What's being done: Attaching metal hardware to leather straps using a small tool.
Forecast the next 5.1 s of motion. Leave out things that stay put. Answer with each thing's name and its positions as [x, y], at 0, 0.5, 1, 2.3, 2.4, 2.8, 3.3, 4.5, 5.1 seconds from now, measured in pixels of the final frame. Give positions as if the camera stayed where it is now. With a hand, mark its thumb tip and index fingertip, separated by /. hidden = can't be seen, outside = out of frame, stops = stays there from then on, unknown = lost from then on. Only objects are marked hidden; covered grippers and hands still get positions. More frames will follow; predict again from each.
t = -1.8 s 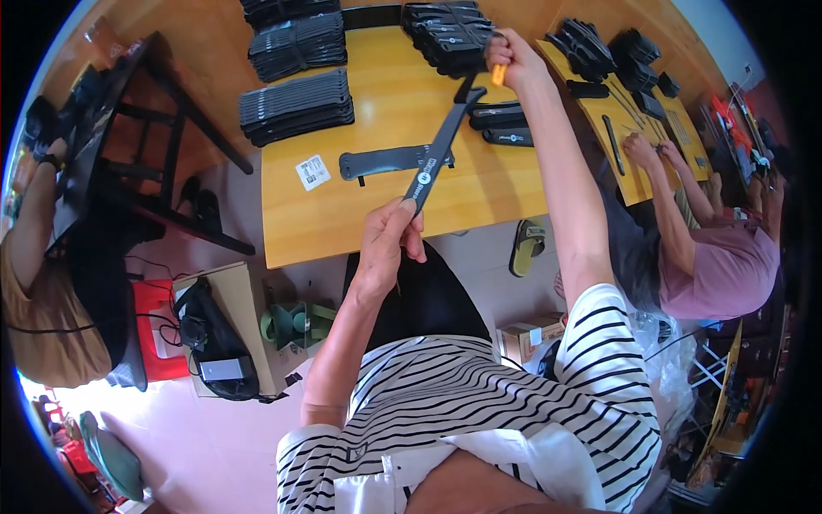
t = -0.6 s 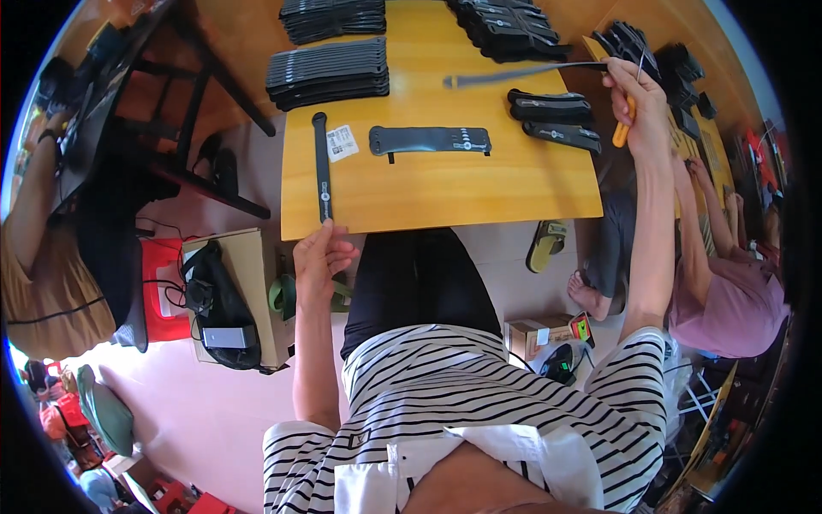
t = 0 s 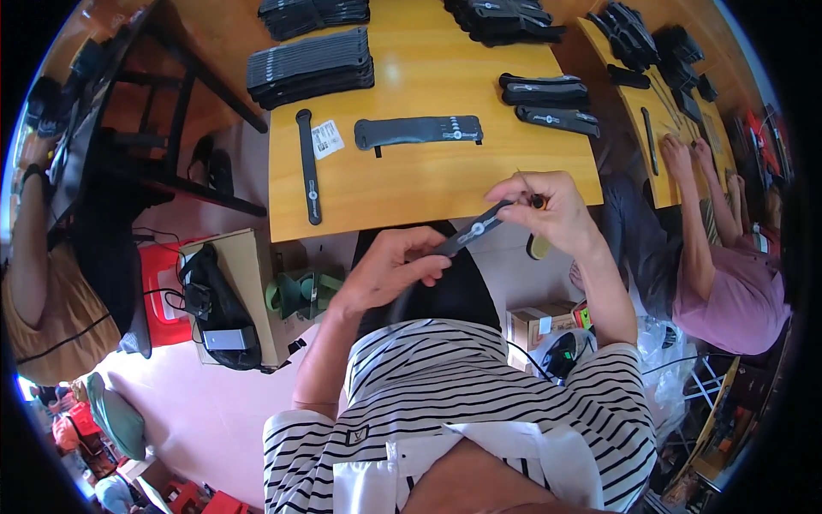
small orange-handled screwdriver: [533, 198] [531, 191] [518, 159] [510, 141] [508, 141] stops
black strap with white logo: [462, 238] [438, 193] [430, 145] [425, 134] stops
left hand: [447, 263]/[448, 252] [381, 203]/[383, 205] [366, 151]/[366, 149] [365, 145]/[361, 146] [363, 145]/[359, 146] stops
right hand: [502, 214]/[492, 198] [502, 187]/[503, 182] [492, 144]/[491, 143] [484, 139]/[486, 135] stops

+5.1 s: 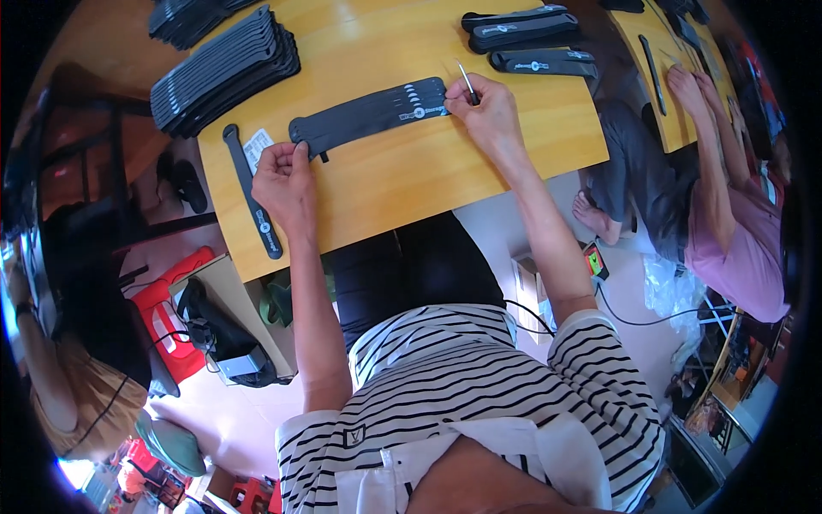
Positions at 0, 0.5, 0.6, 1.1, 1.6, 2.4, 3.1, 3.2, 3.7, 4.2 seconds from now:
small orange-handled screwdriver: [475, 100] [470, 95] [470, 94] [483, 101] [449, 76] [447, 81] [433, 168] [430, 185] [413, 278] [401, 279]
thin stack of black logo straps: [250, 191] [250, 191] [250, 191] [250, 191] [250, 191] [250, 191] [280, 202] [292, 217] [307, 249] [289, 267]
black strap with white logo: [374, 126] [373, 124] [374, 123] [360, 136] stops
left hand: [300, 142]/[298, 149] [299, 139]/[296, 145] [299, 138]/[295, 145] [293, 148]/[289, 145] [436, 146]/[397, 92] [374, 146]/[327, 102] [303, 230]/[299, 227] [323, 238]/[318, 234] [351, 257]/[363, 242] [324, 266]/[341, 250]
right hand: [451, 99]/[452, 96] [447, 98]/[450, 95] [447, 95]/[449, 92] [454, 91]/[456, 92] [418, 63]/[428, 59] [425, 67]/[424, 60] [429, 133]/[427, 124] [386, 218]/[387, 208] [387, 261]/[388, 250] [402, 285]/[381, 265]

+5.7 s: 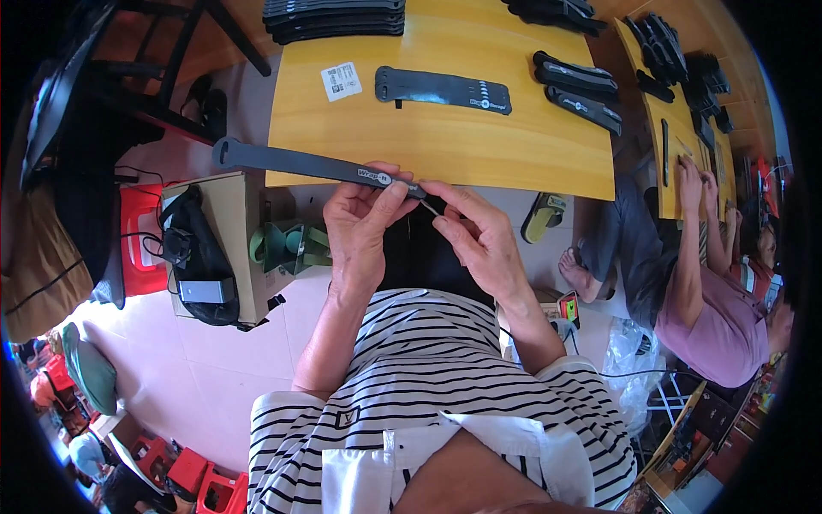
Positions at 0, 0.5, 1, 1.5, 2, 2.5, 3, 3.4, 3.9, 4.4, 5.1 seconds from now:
small orange-handled screwdriver: [439, 216] [433, 211] hidden hidden hidden hidden hidden [433, 193] [422, 208] [425, 195] [422, 217]
thin stack of black logo straps: [321, 167] [323, 187] [340, 225] [347, 225] [344, 230] [339, 225] [318, 203] [320, 175] [339, 146] [337, 137] [371, 145]
left hand: [398, 185]/[393, 168] [397, 182]/[395, 173] [410, 182]/[392, 176] [414, 183]/[400, 176] [418, 168]/[405, 162] [414, 163]/[402, 146] [401, 175]/[401, 161] [403, 182]/[406, 170] [398, 196]/[400, 190] [393, 168]/[405, 176] [396, 194]/[398, 219]
right hand: [441, 223]/[429, 185] [433, 218]/[428, 180] [434, 209]/[430, 170] [432, 205]/[436, 171] [433, 190]/[429, 153] [434, 180]/[442, 144] [423, 199]/[418, 174] [438, 197]/[431, 175] [429, 212]/[416, 194] [429, 198]/[417, 177] [427, 219]/[409, 204]

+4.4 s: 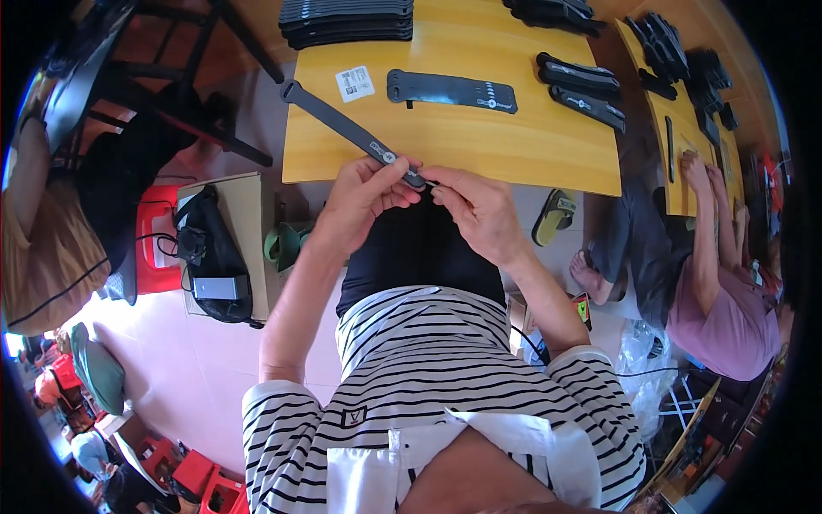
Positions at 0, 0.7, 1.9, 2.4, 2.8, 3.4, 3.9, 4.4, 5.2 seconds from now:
small orange-handled screwdriver: [437, 188] [433, 211] [446, 236] [439, 251] [439, 237] [480, 222] [507, 211] [581, 114] [656, 56]
thin stack of black logo straps: [352, 132] [385, 141] [380, 165] [361, 169] [387, 199] [448, 185] [476, 189] [480, 163] [333, 113]
black strap with white logo: hidden hidden hidden hidden hidden hidden hidden [543, 104] outside
left hand: [405, 161]/[416, 170] [408, 188]/[410, 213] [403, 221]/[399, 231] [381, 212]/[378, 238] [405, 258]/[390, 276] [436, 231]/[428, 263] [439, 204]/[433, 245] [419, 196]/[413, 239] [315, 153]/[339, 175]
right hand: [440, 190]/[428, 170] [439, 213]/[421, 198] [427, 220]/[406, 205] [413, 226]/[392, 209] [409, 261]/[422, 241] [436, 224]/[444, 239] [501, 166]/[505, 190] [595, 76]/[599, 92] [663, 7]/[659, 23]

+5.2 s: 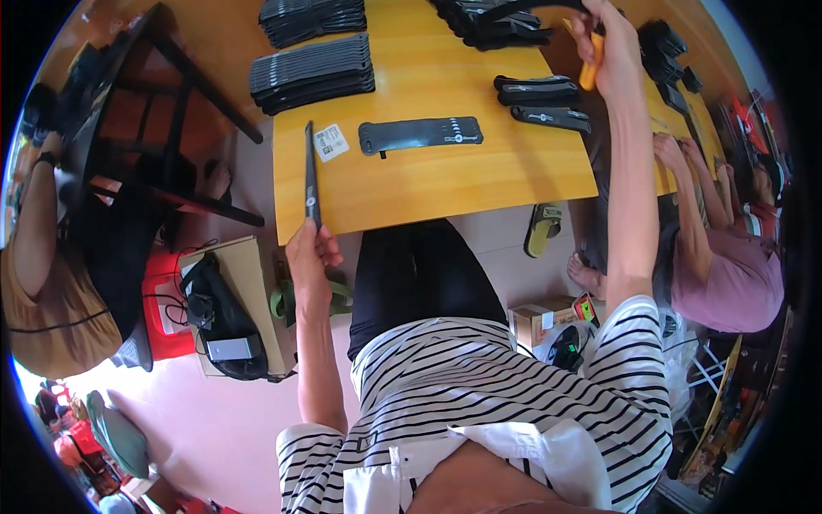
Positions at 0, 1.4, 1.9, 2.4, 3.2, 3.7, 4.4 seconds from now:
small orange-handled screwdriver: [593, 54] [510, 181] [501, 152] [504, 148] stops
black strap with white logo: [529, 6] [417, 178] [417, 149] stops
left hand: [301, 217]/[326, 234] [355, 184]/[359, 179] [359, 153]/[357, 155] stops
right hand: [591, 1]/[590, 19] [484, 173]/[484, 173] [476, 143]/[478, 145] stops

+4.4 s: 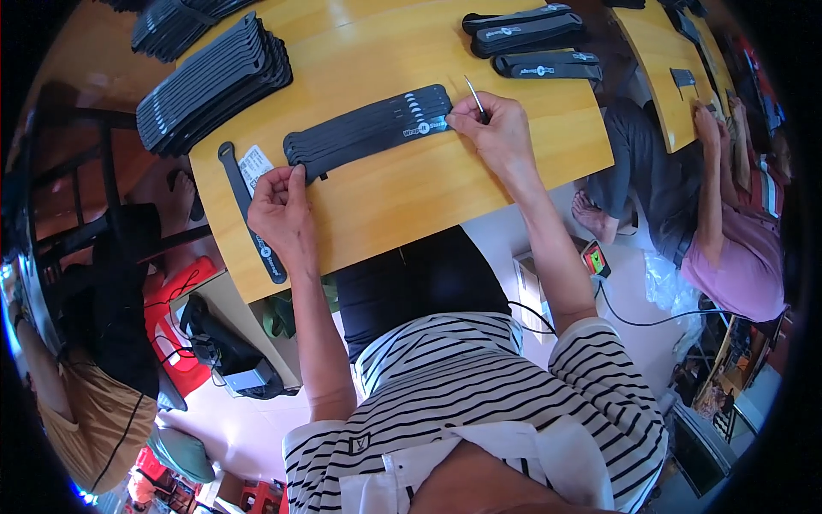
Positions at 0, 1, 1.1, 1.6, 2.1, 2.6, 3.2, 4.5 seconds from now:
small orange-handled screwdriver: [484, 117] [482, 115] [479, 115] [475, 105] [460, 65] [421, 74] [426, 73] hidden
thin stack of black logo straps: [249, 211] [249, 211] [249, 211] [249, 211] [249, 211] [249, 211] [249, 211] [272, 254]
black strap with white logo: [374, 144] [372, 145] [373, 145] [371, 140] [389, 136] [389, 136] [389, 136] hidden
left hand: [298, 167]/[296, 171] [299, 165]/[295, 173] [300, 165]/[296, 173] [297, 159]/[291, 167] [367, 138]/[315, 108] [437, 154]/[375, 95] [387, 150]/[317, 110] [305, 274]/[299, 272]
right hand: [450, 119]/[456, 117] [449, 117]/[455, 115] [449, 116]/[454, 115] [448, 112]/[458, 112] [443, 58]/[447, 63] [393, 74]/[397, 66] [405, 71]/[398, 59] [369, 289]/[369, 272]

